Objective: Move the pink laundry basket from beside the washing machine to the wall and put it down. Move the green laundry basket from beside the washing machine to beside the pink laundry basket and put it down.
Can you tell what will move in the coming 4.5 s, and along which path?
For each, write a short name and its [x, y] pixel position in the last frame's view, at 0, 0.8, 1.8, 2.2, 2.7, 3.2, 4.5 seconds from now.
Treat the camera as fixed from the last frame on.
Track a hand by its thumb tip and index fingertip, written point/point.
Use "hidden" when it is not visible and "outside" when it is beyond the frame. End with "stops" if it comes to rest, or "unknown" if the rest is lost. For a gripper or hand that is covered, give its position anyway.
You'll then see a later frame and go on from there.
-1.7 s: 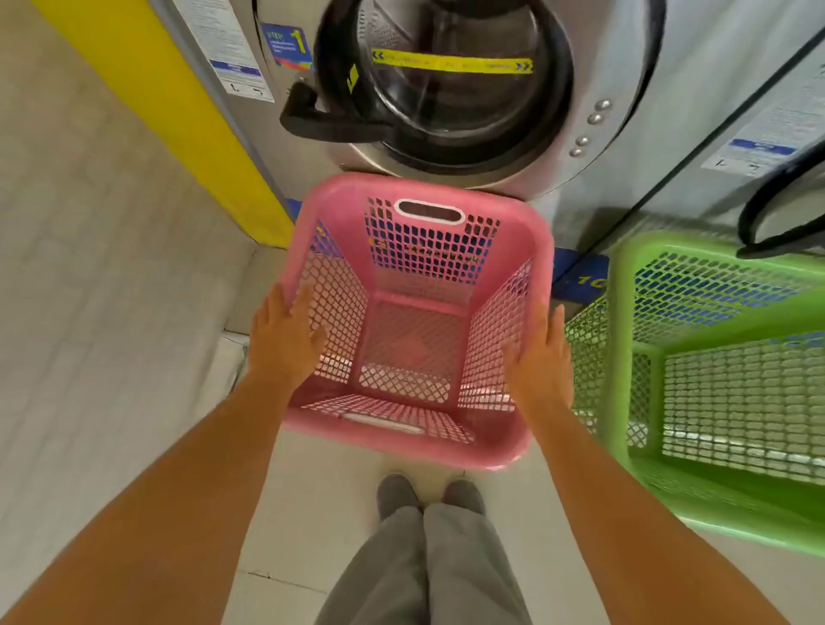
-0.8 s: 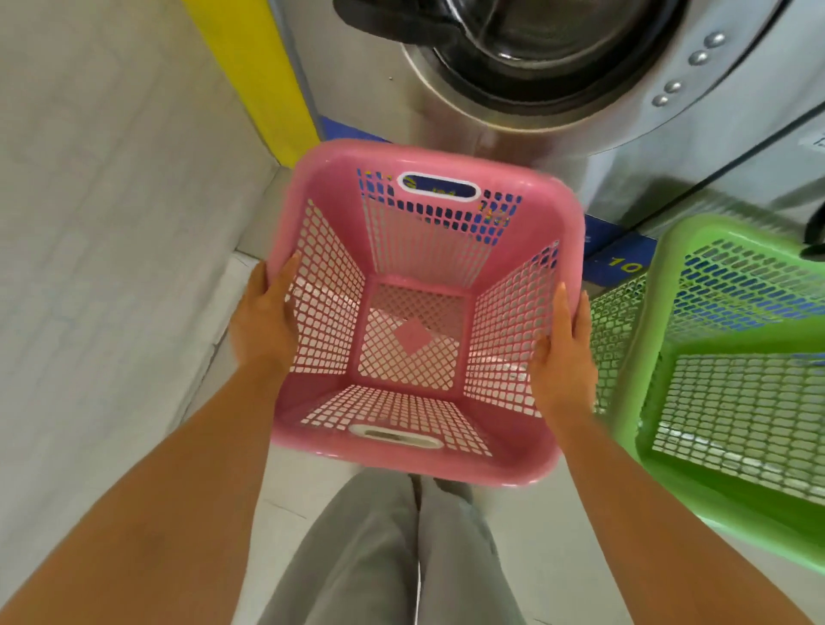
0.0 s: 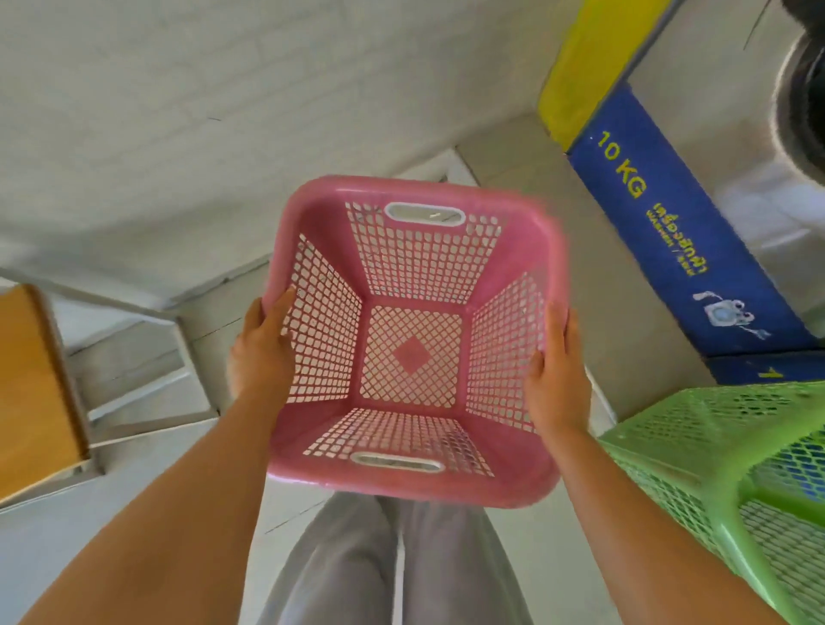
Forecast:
pink laundry basket: [415, 341] [353, 318] [330, 304] stops
green laundry basket: [735, 483] [735, 483] [735, 483] [735, 483] [735, 483] [790, 490] [591, 512]
left hand: [281, 336]/[291, 291] [243, 306]/[253, 270] [338, 393]/[335, 361] [489, 473]/[479, 443] [789, 550]/[776, 494] [804, 468]/[815, 416] [498, 528]/[538, 473]
right hand: [538, 355]/[556, 302] [422, 342]/[435, 309] [491, 455]/[518, 423] [663, 588]/[700, 554] outside outside outside

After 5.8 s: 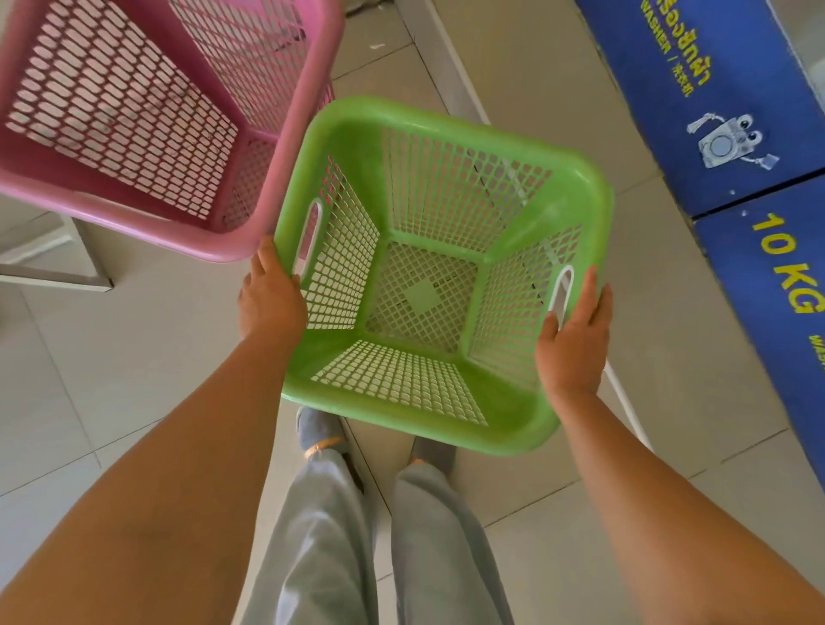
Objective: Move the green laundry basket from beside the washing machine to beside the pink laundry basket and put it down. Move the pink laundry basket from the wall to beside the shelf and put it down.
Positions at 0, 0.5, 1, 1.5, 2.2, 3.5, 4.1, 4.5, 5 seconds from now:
pink laundry basket: [168, 116] [168, 116] [168, 116] [168, 116] [215, 116] outside outside outside outside
left hand: [290, 277]/[265, 237] [307, 313]/[276, 267] [163, 310]/[127, 259] outside [8, 45]/outside outside outside outside unknown
right hand: [556, 315]/[598, 271] [523, 346]/[566, 297] [401, 333]/[438, 272] [176, 162]/[233, 115] [259, 96]/[305, 57] outside outside outside outside

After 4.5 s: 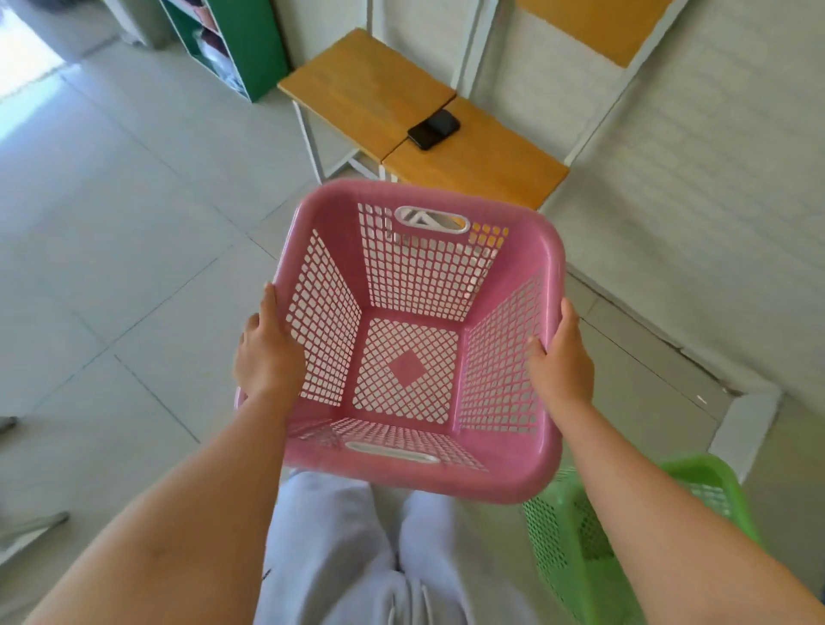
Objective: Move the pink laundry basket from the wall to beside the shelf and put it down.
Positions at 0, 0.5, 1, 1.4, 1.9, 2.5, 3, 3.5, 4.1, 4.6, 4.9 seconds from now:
pink laundry basket: [410, 338] [249, 258] [186, 144] [148, 71] [143, 8] outside [226, 25] [256, 41] [264, 40] stops
left hand: [280, 327]/[264, 282] [92, 260]/[69, 215] [36, 128]/[19, 89] [16, 47]/[11, 8] outside outside outside [202, 9]/outside [201, 12]/outside [209, 0]/outside outside
right hand: [538, 336]/[570, 298] [362, 232]/[384, 188] [281, 110]/[297, 68] [229, 40]/[243, 1] outside outside [267, 38]/[284, 21] [295, 57]/[311, 42] [299, 63]/[316, 44] [265, 40]/[287, 34] [225, 14]/[250, 15]

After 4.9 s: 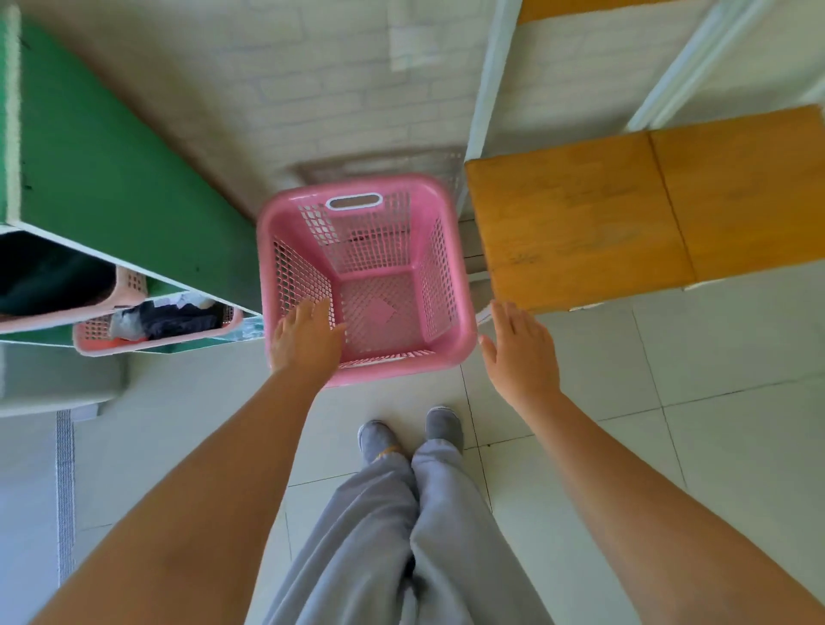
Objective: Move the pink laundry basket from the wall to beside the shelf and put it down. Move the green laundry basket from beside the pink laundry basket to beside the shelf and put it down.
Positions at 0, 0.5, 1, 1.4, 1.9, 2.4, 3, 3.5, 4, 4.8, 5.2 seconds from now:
left hand: [338, 325]/[324, 300] [480, 344]/[475, 317] outside outside outside outside outside outside outside outside outside
right hand: [484, 337]/[497, 303] [670, 429]/[690, 392] outside outside outside outside outside outside outside outside outside

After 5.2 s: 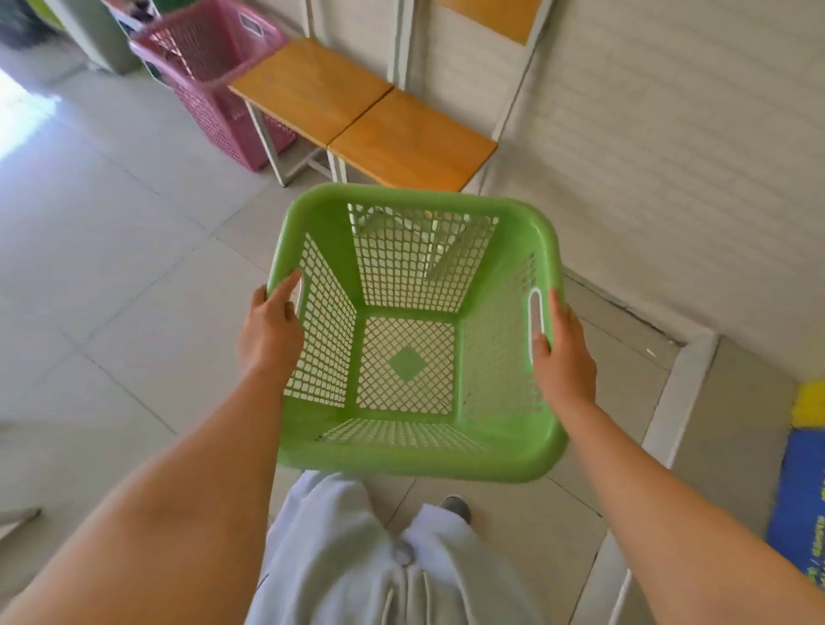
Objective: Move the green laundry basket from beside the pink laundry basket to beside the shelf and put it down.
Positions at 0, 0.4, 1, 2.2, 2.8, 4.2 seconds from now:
green laundry basket: [415, 332] [278, 281] [158, 157] outside outside [200, 13]
left hand: [282, 303]/[293, 271] [110, 264]/[120, 232] outside outside outside [170, 12]/outside
right hand: [543, 331]/[558, 288] [369, 249]/[372, 204] [231, 110]/[225, 67] outside outside [236, 48]/[253, 35]

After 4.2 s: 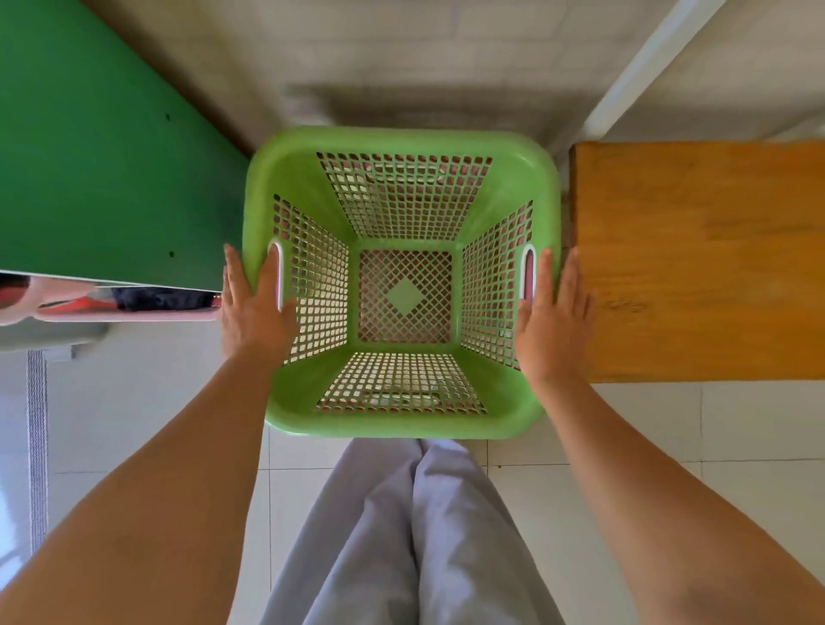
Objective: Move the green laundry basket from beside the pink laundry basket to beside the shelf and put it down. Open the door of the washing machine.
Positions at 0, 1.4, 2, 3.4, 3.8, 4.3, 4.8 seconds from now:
green laundry basket: [404, 283] [745, 582] hidden hidden hidden hidden hidden
left hand: [289, 300]/[273, 245] outside outside outside outside outside outside
right hand: [528, 301]/[556, 254] outside outside outside outside unknown

